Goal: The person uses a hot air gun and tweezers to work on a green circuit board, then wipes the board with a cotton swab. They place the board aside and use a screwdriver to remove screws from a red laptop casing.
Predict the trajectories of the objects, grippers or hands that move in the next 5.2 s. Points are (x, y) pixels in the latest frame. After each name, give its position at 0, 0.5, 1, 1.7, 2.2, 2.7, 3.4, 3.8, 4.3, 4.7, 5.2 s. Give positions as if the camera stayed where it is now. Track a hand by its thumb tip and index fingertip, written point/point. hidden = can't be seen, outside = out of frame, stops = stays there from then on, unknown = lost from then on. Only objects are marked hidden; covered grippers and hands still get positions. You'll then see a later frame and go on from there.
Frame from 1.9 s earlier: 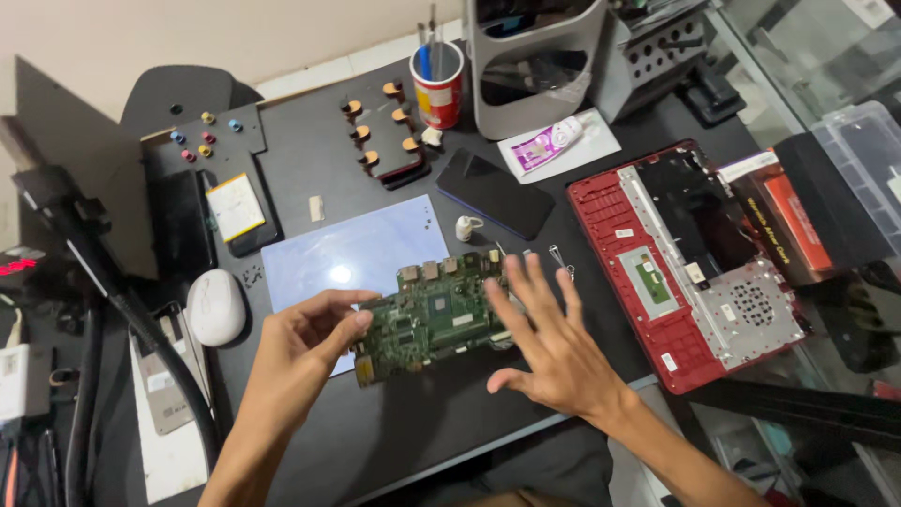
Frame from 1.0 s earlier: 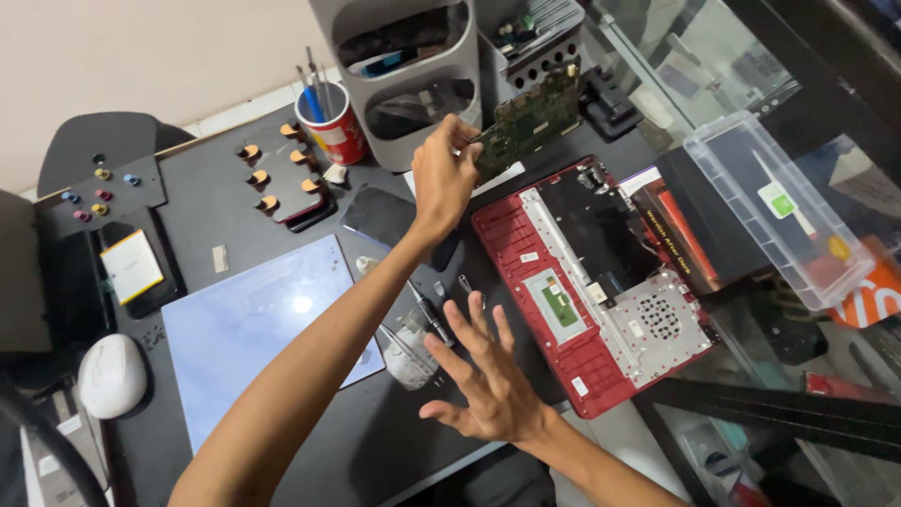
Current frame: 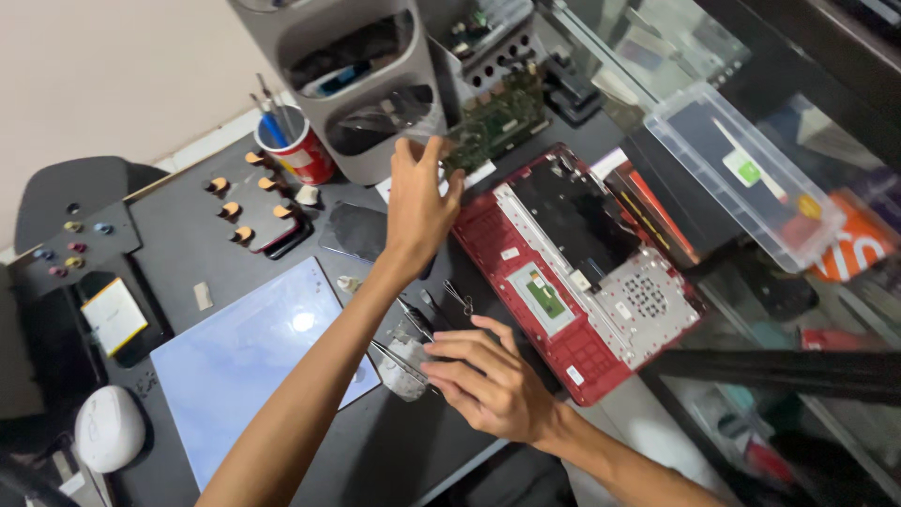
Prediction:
red laptop casing: (577, 272) (587, 278) (588, 278) (503, 318) (237, 462) (202, 483) (217, 483) (265, 440) (263, 435) (268, 418) (279, 406)
metal tweezers: (398, 362) (398, 362) (398, 362) (398, 362) (398, 362) (386, 295) hidden hidden hidden (426, 308) (426, 308)
white tissue wad: (336, 353) (336, 353) (336, 353) (336, 353) (336, 353) (336, 353) (375, 290) (392, 281) stops
left hand: (459, 175)/(449, 147) (528, 220)/(514, 188) (524, 188)/(505, 179) (382, 272)/(380, 279) outside outside outside (124, 489)/(145, 494) (130, 480)/(149, 489) (139, 464)/(157, 471) (170, 450)/(180, 454)
right hand: (436, 381)/(429, 369) (582, 380)/(629, 338) (635, 386)/(650, 352) (629, 372)/(627, 371) (395, 367)/(392, 346) (395, 327)/(388, 314) (367, 301)/(359, 291) (368, 330)/(358, 314) (385, 327)/(382, 317) (430, 269)/(439, 258) (426, 261)/(420, 243)

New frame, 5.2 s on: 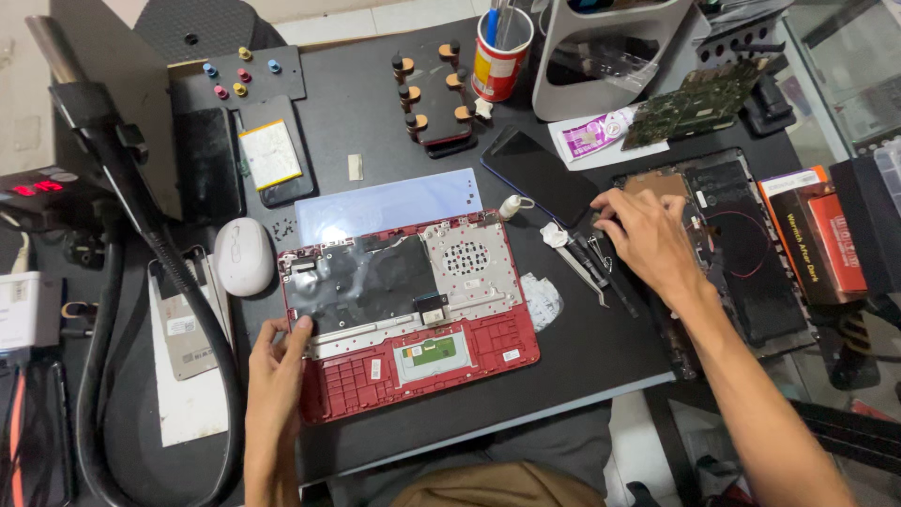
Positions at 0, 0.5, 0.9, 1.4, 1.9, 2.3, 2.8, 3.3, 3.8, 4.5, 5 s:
red laptop casing: (408, 317) (408, 314) (409, 315) (404, 318) (393, 314) (383, 315) stops
precision screwdriver: (584, 259) (584, 259) (542, 268) (551, 269) (367, 269) outside outside outside (18, 289) (34, 286) (57, 282)
left hand: (302, 325)/(305, 331) (308, 337)/(280, 320) (299, 349)/(278, 324) (274, 333)/(275, 355) (275, 294)/(261, 274) (301, 308)/(283, 274) (305, 306)/(291, 270) stops
right hand: (597, 225)/(598, 205) (577, 264)/(594, 260) (584, 272)/(592, 263) (617, 262)/(628, 256) (551, 218)/(563, 195) (313, 237)/(310, 218) (287, 245)/(280, 230) (275, 247)/(275, 236) (259, 253)/(265, 235) (271, 242)/(274, 230) (271, 245)/(283, 228)

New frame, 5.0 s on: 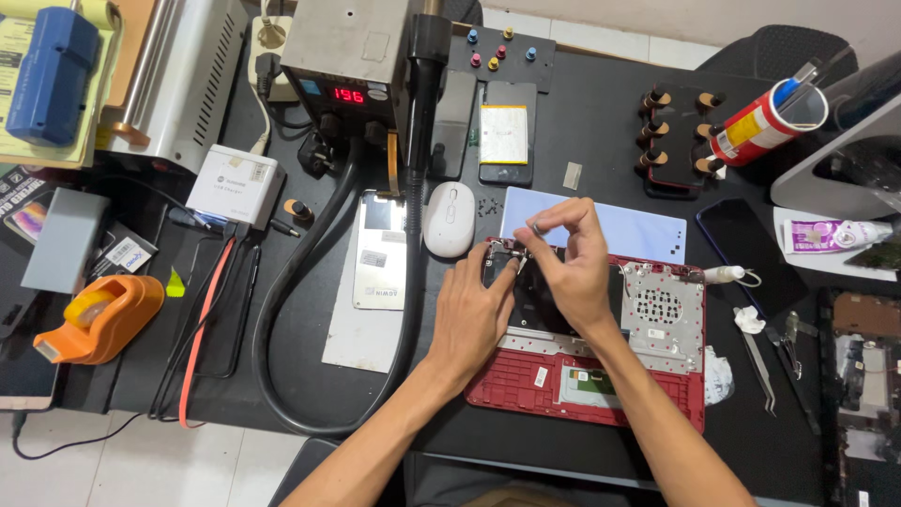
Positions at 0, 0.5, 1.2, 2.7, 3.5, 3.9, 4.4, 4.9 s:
precision screwdriver: (531, 232) (519, 226) (520, 179) (514, 232) (502, 235) (506, 233) (503, 239) (506, 240)
left hand: (508, 292)/(514, 260) (507, 293)/(514, 258) (509, 296)/(515, 260) (513, 299)/(510, 264) (486, 276)/(481, 255) (485, 275)/(480, 257) (487, 270)/(481, 250) (493, 263)/(491, 252)
right hand: (520, 231)/(543, 221) (510, 248)/(530, 216) (516, 198)/(516, 170) (509, 252)/(531, 214) (504, 232)/(519, 219) (517, 231)/(528, 218) (507, 233)/(526, 220) (501, 253)/(518, 236)

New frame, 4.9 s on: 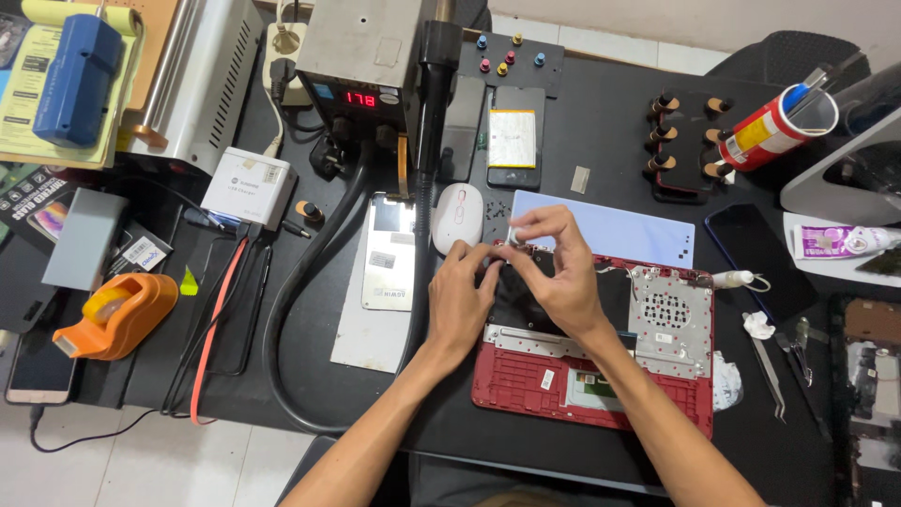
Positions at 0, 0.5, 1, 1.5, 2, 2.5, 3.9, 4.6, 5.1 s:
red laptop casing: (597, 338) (597, 339) (595, 343) (588, 349) (599, 344) (589, 360) stops
precision screwdriver: (511, 239) (523, 239) (703, 271) (791, 311) (796, 327) (766, 314) (746, 319) (730, 308) (731, 313)
left hand: (498, 263)/(497, 252) (500, 265)/(497, 256) (501, 255)/(493, 252) (521, 236)/(511, 239) (695, 314)/(678, 271) (681, 344)/(684, 301) (696, 331)/(700, 312) stops
right hand: (506, 253)/(523, 235) (534, 244)/(543, 233) (727, 268)/(757, 264) (812, 314)/(845, 314) (814, 329)/(851, 332) (773, 322)/(802, 320) (744, 317)/(775, 318) (739, 310)/(755, 304) (723, 311)/(758, 310)

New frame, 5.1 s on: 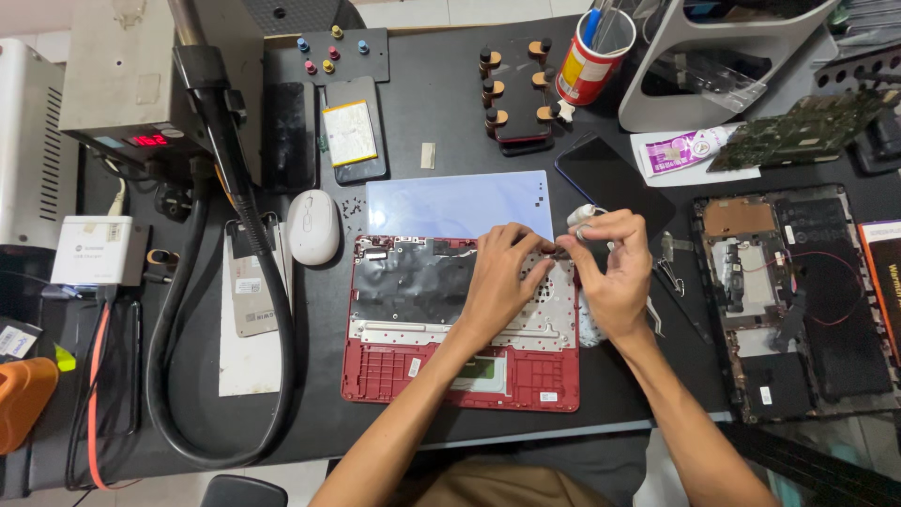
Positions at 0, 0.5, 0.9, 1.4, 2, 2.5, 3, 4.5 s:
precision screwdriver: (569, 239) (569, 240) (566, 243) (565, 244) (572, 332) (575, 325) (621, 317) (625, 337)
metal tweezers: hidden hidden hidden hidden (613, 291) (613, 291) (613, 291) (657, 262)
left hand: (550, 266)/(547, 249) (552, 267)/(549, 251) (552, 266)/(550, 250) (553, 265)/(551, 251) (543, 252)/(537, 247) (359, 232)/(367, 212) (344, 232)/(349, 218) (486, 262)/(473, 259)
right hand: (564, 240)/(588, 230) (560, 254)/(588, 236) (576, 245)/(587, 230) (571, 247)/(585, 232) (551, 335)/(549, 294) (555, 328)/(554, 287) (611, 318)/(613, 274) (643, 274)/(642, 258)

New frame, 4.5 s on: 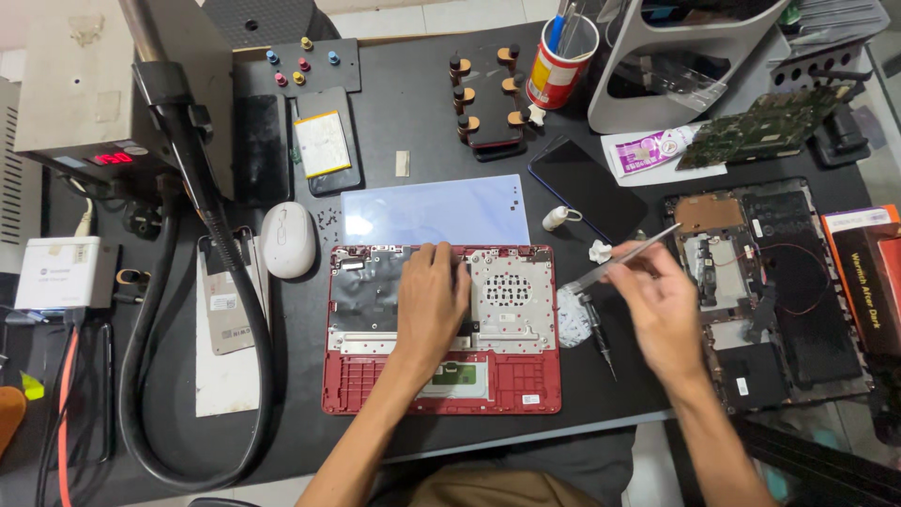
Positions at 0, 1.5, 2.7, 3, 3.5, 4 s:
metal tweezers: (622, 258) (520, 237) (562, 245) (562, 247) (571, 251) (591, 259)
left hand: (464, 265)/(451, 263) (455, 232)/(454, 233) (465, 258)/(467, 249) (471, 254)/(475, 248) (472, 260)/(482, 246) (479, 254)/(490, 230)
right hand: (615, 270)/(614, 254) (499, 242)/(511, 238) (531, 244)/(542, 240) (530, 246)/(543, 242) (540, 245)/(552, 244) (558, 247)/(569, 251)

